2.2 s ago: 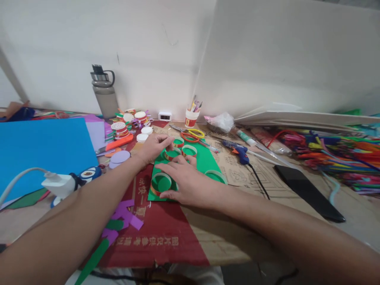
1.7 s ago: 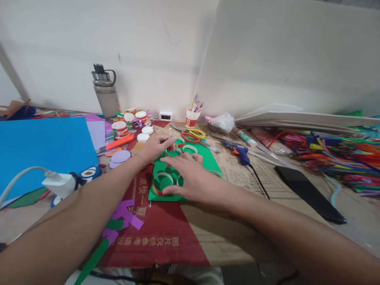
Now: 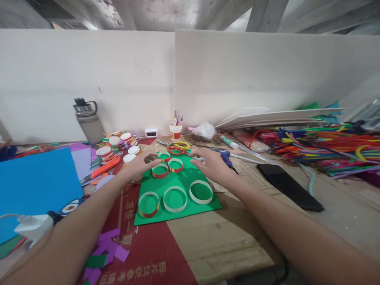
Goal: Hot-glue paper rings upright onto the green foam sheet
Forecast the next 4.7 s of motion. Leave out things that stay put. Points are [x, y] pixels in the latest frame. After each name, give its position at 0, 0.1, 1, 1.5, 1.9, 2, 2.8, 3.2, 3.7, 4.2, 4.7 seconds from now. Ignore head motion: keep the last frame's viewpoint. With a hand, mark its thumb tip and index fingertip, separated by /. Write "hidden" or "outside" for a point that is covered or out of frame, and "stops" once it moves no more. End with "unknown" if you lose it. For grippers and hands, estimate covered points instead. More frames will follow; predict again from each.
red and white paper ring: [160, 170] [160, 170] [161, 171] [163, 170] [167, 171] [168, 172] [168, 172] stops
red and gold paper ring: [175, 165] [175, 165] [175, 165] [180, 164] [191, 168] stops
small red and gold paper ring: [164, 158] [164, 158] [164, 158] [164, 158] [164, 158] [164, 158] [164, 158] [163, 157] [153, 165] [151, 176] [152, 177]
left hand: [160, 161]/[159, 157] [156, 153]/[155, 157] [163, 175]/[162, 165] [165, 175]/[161, 173] [168, 177]/[165, 173] [168, 178]/[165, 173] [155, 159]/[161, 152] [162, 160]/[162, 161] [150, 166]/[148, 167] [149, 178]/[148, 175] [151, 184]/[154, 168]
right hand: [193, 159]/[190, 156] [193, 158]/[190, 156] [187, 162]/[180, 161] [187, 167]/[187, 168] [200, 170]/[197, 171] [200, 170]/[198, 172] [196, 163]/[194, 162] [194, 164]/[194, 164] [193, 163]/[193, 164] [176, 175]/[170, 172] [174, 178]/[167, 170]

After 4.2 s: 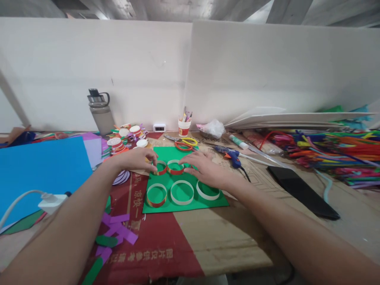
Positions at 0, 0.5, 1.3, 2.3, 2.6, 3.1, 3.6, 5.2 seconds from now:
left hand: [157, 170]/[156, 167] [159, 176]/[161, 162] [118, 125]/[110, 129] unknown
right hand: [184, 169]/[179, 166] [182, 172]/[175, 164] [224, 136]/[217, 136] [233, 129]/[225, 137] [232, 129]/[225, 137] [222, 135]/[216, 144] [219, 137]/[215, 144] unknown

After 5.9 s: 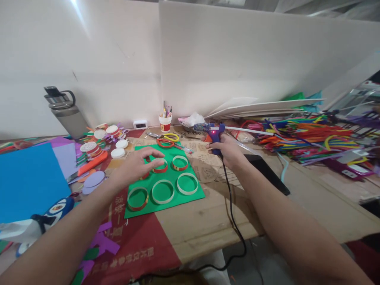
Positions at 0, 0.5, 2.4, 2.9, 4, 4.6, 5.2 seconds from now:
large white paper ring: [187, 184] [187, 184] [187, 184] [187, 184] [187, 184] [186, 201] [154, 163]
green foam sheet: [162, 176] [162, 176] [162, 176] [163, 178] [161, 188] stops
blue hot glue gun: [212, 131] [210, 136] [209, 150] stops
left hand: [164, 159]/[162, 158] [153, 150]/[151, 153] [142, 153]/[148, 160] [142, 152]/[149, 156] [141, 152]/[147, 162] [136, 148]/[143, 157] [125, 145]/[133, 148]
right hand: [208, 145]/[207, 137] [204, 149]/[206, 140] [170, 143]/[167, 137] [186, 147]/[186, 153] [182, 154]/[183, 161] [189, 222]/[178, 184] [153, 173]/[152, 148]

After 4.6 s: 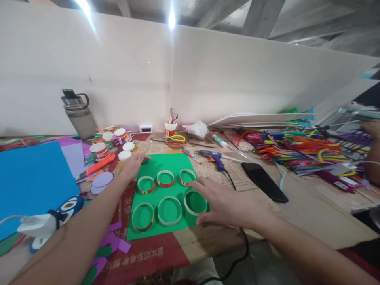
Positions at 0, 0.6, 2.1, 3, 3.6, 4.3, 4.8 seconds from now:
large white paper ring: [195, 202] [164, 165] [147, 159] [149, 158] [148, 158] [146, 158] [145, 159]
blue hot glue gun: [214, 158] [214, 158] [211, 156] [214, 157] [217, 152] [182, 138] [166, 144]
left hand: [146, 150]/[150, 160] [135, 147]/[141, 151] [154, 165]/[148, 149] stops
right hand: [197, 223]/[186, 187] [163, 175]/[162, 151] [203, 150]/[207, 144] [216, 162]/[218, 163] [217, 157]/[218, 158] [183, 151]/[183, 144] [171, 156]/[168, 149]

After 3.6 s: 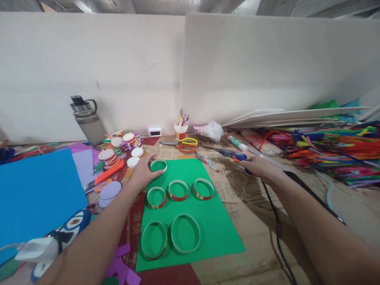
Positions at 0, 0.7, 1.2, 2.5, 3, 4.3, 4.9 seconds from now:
blue hot glue gun: [238, 158] [196, 143] [176, 150] [173, 133] [166, 157] [163, 161] [165, 161]
right hand: [238, 163]/[239, 164] [199, 159]/[198, 151] [184, 163]/[180, 155] [178, 149]/[177, 141] [173, 165]/[170, 157] [171, 169]/[167, 159] [173, 168]/[170, 160]

